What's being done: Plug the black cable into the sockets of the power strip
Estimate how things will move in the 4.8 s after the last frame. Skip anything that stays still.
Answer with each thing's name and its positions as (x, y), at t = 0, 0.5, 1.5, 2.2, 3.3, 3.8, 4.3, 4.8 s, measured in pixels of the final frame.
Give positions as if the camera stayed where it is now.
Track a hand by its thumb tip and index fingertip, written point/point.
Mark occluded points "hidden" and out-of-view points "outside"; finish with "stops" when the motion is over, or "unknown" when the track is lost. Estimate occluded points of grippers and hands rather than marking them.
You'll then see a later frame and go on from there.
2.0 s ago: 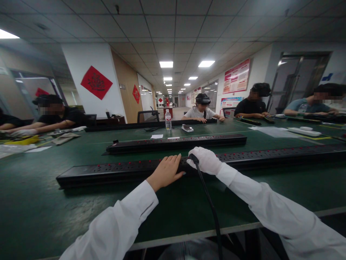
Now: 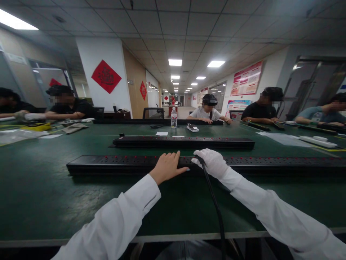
black power cable with plug: (212, 195) (249, 175) (209, 188) (201, 194) (191, 167) stops
left hand: (189, 168)/(181, 151) (189, 168)/(180, 155) (189, 168)/(180, 157) (188, 167)/(180, 156) (160, 177)/(163, 157) (160, 165)/(162, 157) (163, 161)/(165, 155) (164, 158)/(164, 156)
right hand: (195, 159)/(195, 154) (208, 138)/(205, 133) (185, 154)/(185, 151) (185, 160)/(185, 154) (231, 173)/(225, 156) unknown

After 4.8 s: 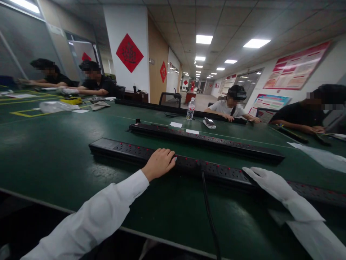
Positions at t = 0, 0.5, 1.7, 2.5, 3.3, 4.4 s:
black power cable with plug: (207, 206) (207, 206) (202, 215) stops
left hand: (175, 159)/(175, 155) (175, 159)/(176, 155) (189, 161)/(187, 158) stops
right hand: (253, 181)/(244, 169) (247, 171)/(244, 171) (194, 165)/(198, 161) stops

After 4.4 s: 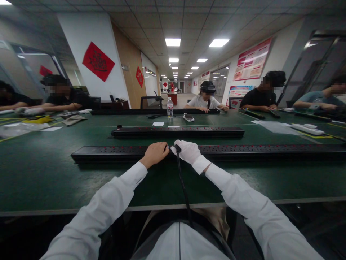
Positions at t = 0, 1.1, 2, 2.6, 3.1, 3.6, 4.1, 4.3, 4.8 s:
black power cable with plug: (182, 182) (182, 182) (183, 182) (182, 182) (182, 182) (182, 182) (182, 182) (183, 182) (196, 181)
long black power strip: (204, 152) (204, 152) (204, 152) (204, 152) (204, 152) (204, 152) (204, 152) (205, 152) (213, 151)
right hand: (173, 148)/(177, 146) (173, 148)/(177, 146) (173, 148)/(177, 146) (173, 147)/(178, 146) (173, 148)/(178, 146) (174, 146)/(180, 145) (173, 147)/(179, 146) (174, 146)/(180, 146) (181, 146)/(189, 145)

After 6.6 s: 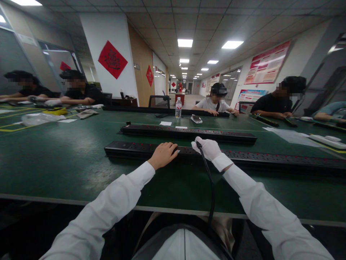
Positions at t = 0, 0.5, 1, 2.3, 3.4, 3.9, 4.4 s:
black power cable with plug: (211, 182) (211, 182) (211, 182) (212, 182) (205, 187) stops

